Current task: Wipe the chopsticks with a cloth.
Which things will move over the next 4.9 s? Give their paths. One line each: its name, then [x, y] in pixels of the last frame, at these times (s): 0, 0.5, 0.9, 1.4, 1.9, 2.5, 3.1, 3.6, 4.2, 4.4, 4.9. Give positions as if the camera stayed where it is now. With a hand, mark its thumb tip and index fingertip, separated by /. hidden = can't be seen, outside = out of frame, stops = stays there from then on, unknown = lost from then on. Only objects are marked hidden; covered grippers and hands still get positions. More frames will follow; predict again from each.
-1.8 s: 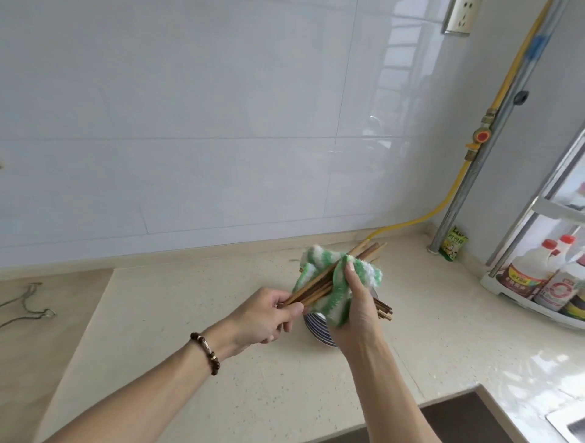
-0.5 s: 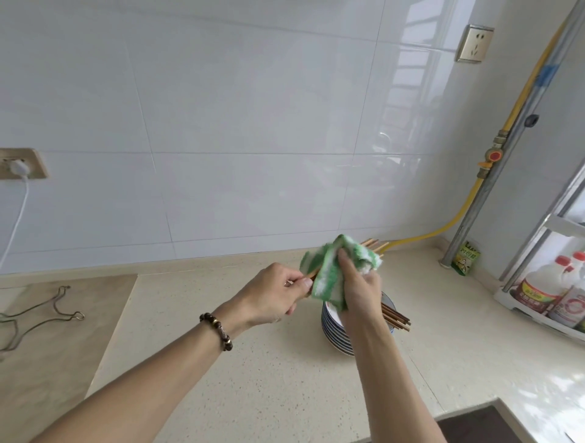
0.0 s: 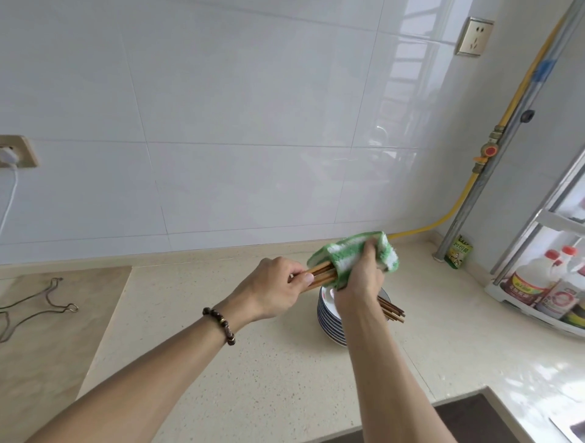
green and white striped cloth: [355, 256] [326, 262] [350, 261] [309, 266] [338, 249] [332, 243] [300, 265] [302, 303] [303, 305] [307, 311] [300, 294]
bunch of wooden chopsticks: [324, 272] [320, 263] [307, 278] [307, 254] [304, 276] [303, 270] [304, 267] [282, 297] [275, 296] [271, 292] [261, 279]
left hand: [310, 272]/[299, 294] [302, 269]/[294, 289] [285, 277]/[265, 303] [292, 269]/[285, 299] [286, 276]/[284, 309] [285, 275]/[280, 306] [282, 282]/[267, 312] [280, 296]/[262, 300] [259, 290]/[243, 297] [253, 284]/[235, 287] [241, 272]/[221, 276]
right hand: [359, 234]/[347, 245] [333, 237]/[326, 244] [354, 241]/[346, 249] [319, 245]/[298, 254] [328, 226]/[333, 236] [331, 229]/[333, 234] [294, 251]/[290, 256] [304, 312]/[309, 302] [310, 306]/[315, 300] [312, 303]/[315, 295] [305, 289]/[308, 287]

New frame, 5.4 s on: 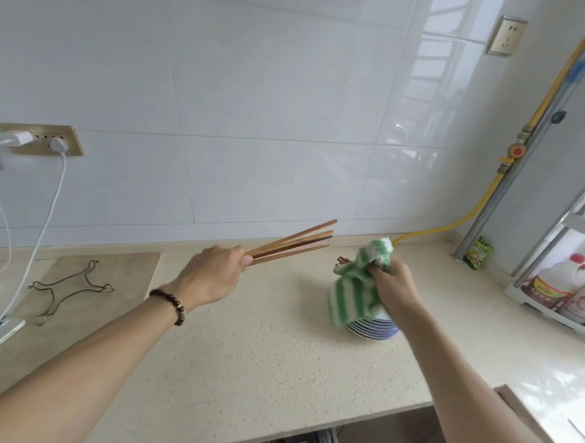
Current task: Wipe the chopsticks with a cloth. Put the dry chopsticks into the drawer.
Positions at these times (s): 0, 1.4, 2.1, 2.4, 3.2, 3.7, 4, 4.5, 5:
green and white striped cloth: [358, 285] [326, 252] [309, 262] [318, 272] [429, 365] outside outside outside outside
bunch of wooden chopsticks: [279, 248] [303, 277] [276, 283] [285, 294] [409, 386] outside outside outside outside
left hand: [249, 252]/[235, 270] [286, 281]/[284, 310] [268, 278]/[256, 302] [281, 282]/[267, 310] [405, 373]/[388, 411] outside outside outside outside
right hand: [366, 263]/[361, 267] [328, 244]/[323, 246] [315, 254]/[307, 259] [324, 262]/[315, 271] [422, 353]/[420, 355] outside outside outside outside

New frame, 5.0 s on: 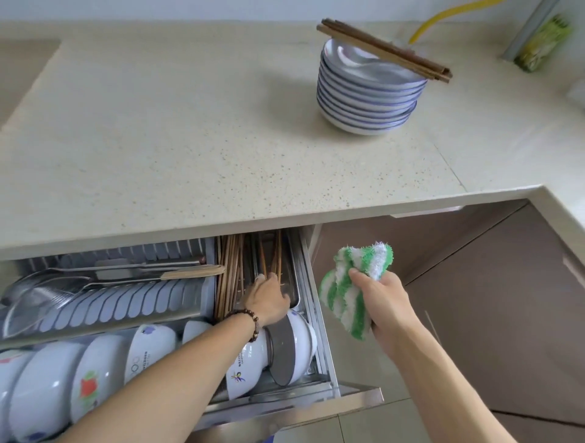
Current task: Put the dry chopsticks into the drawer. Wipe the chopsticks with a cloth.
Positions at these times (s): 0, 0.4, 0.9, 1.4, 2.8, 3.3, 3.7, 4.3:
green and white striped cloth: [353, 285] [402, 218] [503, 48] [497, 49] outside outside outside outside
left hand: [285, 292]/[274, 275] [306, 279]/[300, 239] [353, 109]/[356, 72] [369, 74]/[388, 55] outside outside outside outside
right hand: [352, 275]/[342, 276] [401, 192]/[388, 201] [503, 16]/[494, 28] [498, 27]/[486, 43] outside outside outside outside

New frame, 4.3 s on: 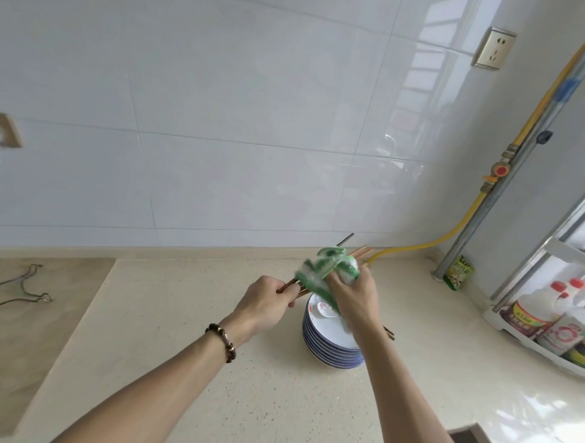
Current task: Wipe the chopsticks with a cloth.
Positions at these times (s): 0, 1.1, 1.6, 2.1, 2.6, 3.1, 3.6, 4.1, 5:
green and white striped cloth: [326, 272] [344, 271] [347, 264] [331, 257] [319, 259] [341, 250] [312, 256] [338, 248] [314, 244]
bunch of wooden chopsticks: [320, 274] [313, 295] [304, 289] [296, 279] [289, 277] [292, 271] [285, 270] [292, 269] [285, 262]
left hand: [294, 282]/[290, 306] [295, 295]/[284, 327] [281, 289]/[276, 308] [283, 274]/[274, 297] [279, 273]/[268, 297] [278, 267]/[261, 291] [276, 265]/[255, 289] [272, 268]/[246, 292] [270, 261]/[253, 288]
right hand: [328, 270]/[338, 274] [337, 255]/[331, 262] [339, 251]/[337, 263] [327, 246]/[321, 255] [312, 247]/[313, 256] [335, 238]/[327, 248] [313, 241]/[306, 250] [332, 235]/[326, 247] [312, 228]/[307, 237]

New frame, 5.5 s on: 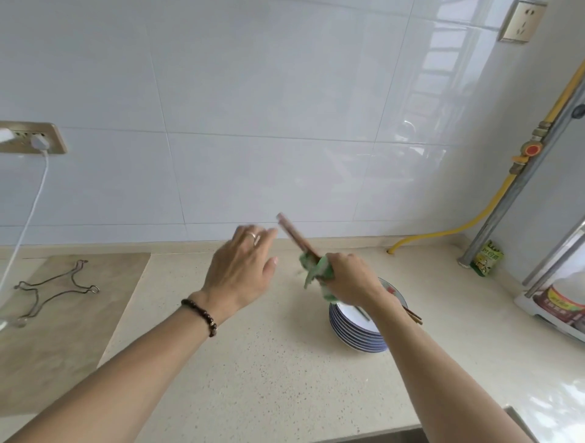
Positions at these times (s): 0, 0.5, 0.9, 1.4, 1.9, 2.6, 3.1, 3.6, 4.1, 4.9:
green and white striped cloth: [319, 272] [322, 277] [315, 281] [329, 269] [312, 279] [328, 279] [298, 269] [295, 260] [337, 246] [320, 245]
bunch of wooden chopsticks: [306, 247] [299, 273] [288, 276] [282, 273] [279, 277] [274, 253] [298, 270] [275, 275] [287, 281] [272, 272]
left hand: [274, 258]/[270, 235] [273, 276]/[256, 277] [254, 279]/[238, 283] [267, 271]/[251, 275] [266, 276]/[261, 269] [246, 278]/[251, 291] [274, 295]/[277, 314] [255, 284]/[254, 302] [266, 291]/[269, 305] [256, 276]/[254, 299]
right hand: [325, 276]/[318, 280] [356, 288]/[343, 280] [341, 282]/[332, 277] [324, 272]/[313, 273] [302, 280]/[300, 279] [339, 262]/[332, 267] [297, 252]/[280, 264] [295, 258]/[286, 250] [316, 240]/[314, 244] [305, 234]/[296, 241]

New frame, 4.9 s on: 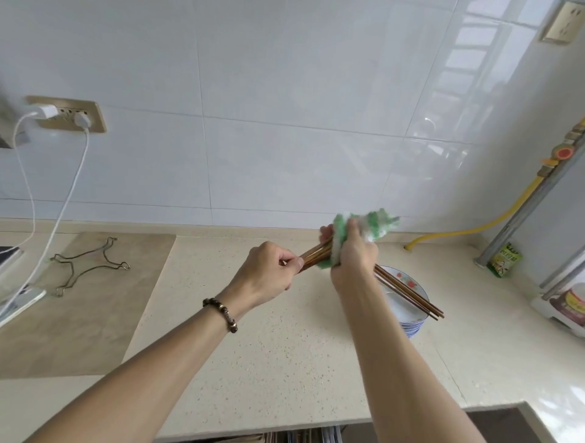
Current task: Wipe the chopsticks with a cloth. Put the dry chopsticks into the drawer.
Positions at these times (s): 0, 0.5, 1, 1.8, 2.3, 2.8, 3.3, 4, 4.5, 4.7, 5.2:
green and white striped cloth: [360, 232] [365, 240] [394, 235] [484, 298] [532, 419] outside outside outside outside outside [466, 361]
bunch of wooden chopsticks: [316, 255] [328, 255] [343, 258] [429, 324] outside outside outside outside hidden hidden hidden
left hand: [301, 258]/[298, 279] [314, 256]/[295, 281] [316, 260]/[294, 284] [399, 315]/[379, 344] outside outside outside outside [408, 424]/[404, 428] [442, 398]/[443, 402] [409, 299]/[410, 292]
right hand: [346, 220]/[337, 227] [361, 226]/[347, 231] [379, 222]/[372, 228] [450, 282]/[451, 292] [515, 396]/[515, 404] outside outside outside outside outside/[446, 432] [456, 347]/[471, 336]

